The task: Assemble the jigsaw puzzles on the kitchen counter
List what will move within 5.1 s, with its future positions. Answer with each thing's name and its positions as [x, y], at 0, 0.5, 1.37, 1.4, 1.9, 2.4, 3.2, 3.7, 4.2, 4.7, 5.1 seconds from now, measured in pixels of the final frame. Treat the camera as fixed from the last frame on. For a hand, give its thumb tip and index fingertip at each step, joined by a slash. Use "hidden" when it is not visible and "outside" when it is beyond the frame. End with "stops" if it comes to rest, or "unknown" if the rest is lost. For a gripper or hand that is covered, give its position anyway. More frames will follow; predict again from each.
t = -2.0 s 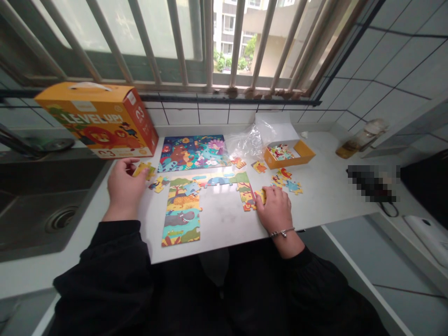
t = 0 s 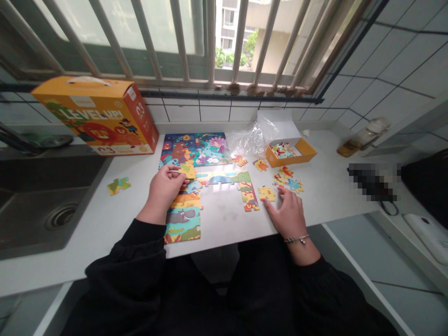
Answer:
yellow puzzle piece with red tab: [267, 193] [269, 196] [268, 215] [267, 217] [251, 215] [233, 218] [278, 189] [279, 192] [280, 194] stops
orange lion cub corner puzzle piece: [260, 165] [260, 165] [260, 165] [260, 165] [260, 165] [260, 165] [260, 165] [260, 165] [251, 165] [259, 171] [251, 212]
left hand: [186, 175]/[179, 170] [186, 179]/[181, 173] [187, 180]/[183, 175] [187, 180]/[183, 175] [187, 180]/[183, 176] stops
right hand: [267, 198]/[277, 189] [274, 199]/[276, 187] [270, 221]/[269, 209] [269, 222]/[268, 210] [254, 223]/[252, 209] [235, 224]/[231, 213] [276, 187]/[274, 181] [265, 170]/[263, 165] [252, 167]/[255, 160] [265, 172]/[268, 172] [258, 220]/[261, 213]

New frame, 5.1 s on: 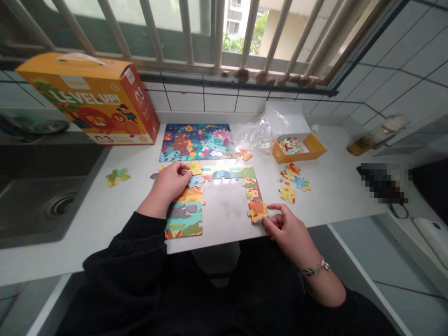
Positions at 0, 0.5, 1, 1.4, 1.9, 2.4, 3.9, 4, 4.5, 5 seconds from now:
orange lion cub corner puzzle piece: [258, 211] [256, 216] [257, 217] [257, 216] [253, 209] [239, 206] [242, 208] stops
partly assembled safari jigsaw puzzle: [202, 188] [202, 188] [202, 188] [202, 188] [197, 187] [187, 184] stops
left hand: [190, 174]/[188, 172] [190, 175]/[188, 172] [186, 172]/[185, 171] [166, 219]/[163, 218] [180, 237]/[170, 225] [163, 228]/[156, 217] [177, 186]/[174, 177] [183, 179]/[177, 170] [185, 178]/[186, 169] [189, 178]/[188, 170]
right hand: [263, 218]/[266, 211] [259, 227]/[252, 213] [260, 226]/[253, 217] [261, 226]/[255, 216] [258, 219]/[250, 210] [244, 215]/[237, 205] [251, 206]/[249, 205] [251, 206]/[249, 205] [240, 194]/[234, 192] [194, 177]/[190, 168]

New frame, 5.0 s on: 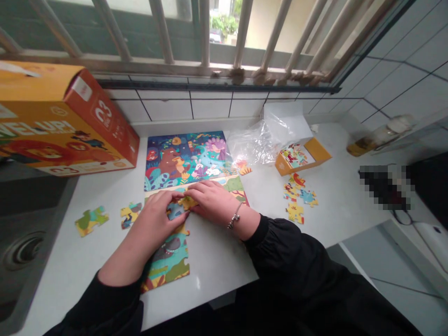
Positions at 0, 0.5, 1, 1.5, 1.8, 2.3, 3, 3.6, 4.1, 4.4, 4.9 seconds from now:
yellow puzzle piece with green patch: [187, 202] [231, 191] [263, 191] stops
yellow puzzle piece with red tab: [295, 213] [295, 213] [295, 213] [295, 213] [295, 213] [295, 213] [309, 242] [297, 218] hidden hidden hidden
red lion mane puzzle piece: [298, 181] [298, 181] [301, 182] [304, 184] [306, 187] [277, 215] [277, 215] [277, 215] [277, 213] [278, 214] [276, 217]
left hand: [186, 210]/[183, 198] [179, 205]/[179, 195] [172, 201]/[166, 196] [172, 201]/[166, 197] [172, 201]/[166, 198] [172, 201]/[166, 198] [173, 201]/[166, 198] [173, 202]/[167, 198] [174, 203]/[167, 199] [173, 203]/[168, 198] [170, 202]/[167, 199]
right hand: [191, 206]/[185, 196] [229, 198]/[230, 188] [279, 189]/[278, 186] [294, 190]/[303, 178] [301, 188]/[302, 190] [289, 210]/[291, 201] [316, 253]/[308, 242] [297, 225]/[294, 224] [276, 219]/[273, 200] [275, 220]/[272, 201] [271, 222]/[272, 210]

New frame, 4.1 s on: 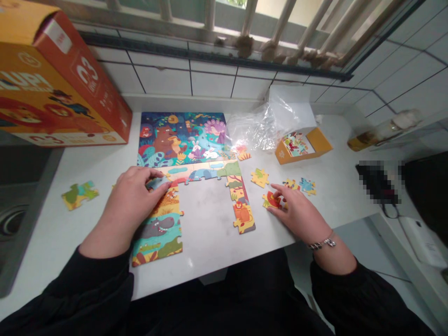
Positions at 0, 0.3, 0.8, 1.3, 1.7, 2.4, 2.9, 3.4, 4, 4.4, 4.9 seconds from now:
red lion mane puzzle piece: [272, 201] [272, 201] [270, 204] [272, 205] [270, 206] [270, 206] [270, 206] [270, 206] [270, 207] [262, 213] [216, 207]
yellow puzzle piece with multicoloured pattern: [290, 185] [290, 185] [290, 185] [290, 185] [290, 185] [290, 186] [288, 184] [244, 197] stops
yellow puzzle piece with dark bird: [120, 194] [120, 194] [120, 194] [120, 194] [119, 189] [110, 188] [107, 189] [152, 202] [149, 219] stops
left hand: [167, 183]/[160, 179] [166, 183]/[161, 179] [163, 182]/[160, 179] [109, 185]/[98, 177] [130, 192]/[121, 179] [127, 188]/[119, 181] [132, 185]/[118, 183] [169, 200]/[164, 193] [135, 184]/[135, 183] [139, 184]/[138, 185] [207, 207]/[204, 196]
right hand: [270, 206]/[269, 187] [269, 207]/[268, 188] [266, 208]/[267, 197] [266, 208]/[268, 197] [297, 194]/[299, 186] [290, 190]/[296, 186] [288, 188]/[295, 184] [254, 196]/[253, 192] [272, 217]/[270, 198] [265, 208]/[266, 213] [233, 206]/[231, 203]

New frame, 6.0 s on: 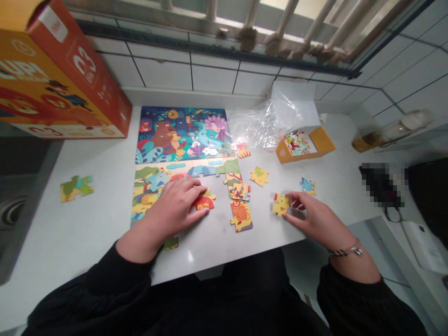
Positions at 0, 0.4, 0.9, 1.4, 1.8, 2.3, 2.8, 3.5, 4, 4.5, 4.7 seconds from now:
yellow puzzle piece with red tab: [281, 204] [266, 204] stops
orange puzzle piece with spiky grass: [242, 150] [242, 150] [242, 150] [242, 150] [241, 152] [247, 159] [238, 182] [220, 210] [204, 225] [199, 224] [199, 225]
left hand: [206, 208]/[207, 193] [204, 207]/[207, 193] [105, 187]/[109, 173] [102, 190]/[99, 180] [119, 187]/[118, 177] [120, 188]/[123, 182] [130, 189]/[133, 184] [201, 209]/[204, 196] [197, 199]/[202, 200] [200, 202]/[203, 201] [202, 206]/[203, 202]
right hand: [285, 213]/[286, 200] [274, 211]/[271, 196] [279, 204]/[275, 195] [265, 192]/[261, 187] [247, 166]/[241, 159] [253, 165]/[250, 163] [251, 189]/[248, 190] [224, 219]/[219, 207] [212, 228]/[211, 223] [207, 230]/[201, 223] [216, 224]/[210, 218]

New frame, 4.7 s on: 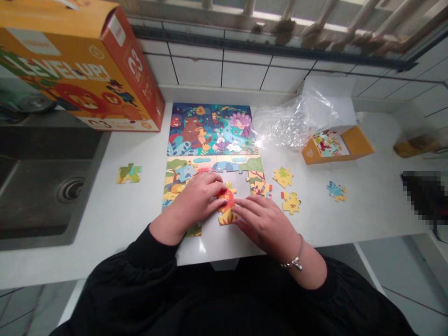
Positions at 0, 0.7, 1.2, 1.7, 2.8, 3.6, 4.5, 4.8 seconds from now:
red lion mane puzzle piece: [227, 197] [241, 206] [242, 206] [241, 207] [242, 206] stops
orange puzzle piece with spiky grass: [227, 215] [242, 225] [243, 226] [243, 227] [244, 226] [246, 222] stops
yellow puzzle piece with multicoloured pattern: [261, 189] [261, 189] [261, 189] [261, 189] [261, 189] [270, 187] [281, 186] [281, 186]
left hand: [226, 198]/[227, 194] [239, 208]/[241, 201] [242, 215]/[242, 201] [244, 223]/[243, 201] [234, 226]/[237, 196] [236, 214]/[237, 199] stops
right hand: [239, 216]/[233, 211] [260, 227]/[255, 218] [257, 227]/[253, 218] [257, 221]/[256, 218] [259, 216]/[257, 217] [275, 194]/[272, 186] [257, 216]/[255, 217] [257, 216]/[256, 216]

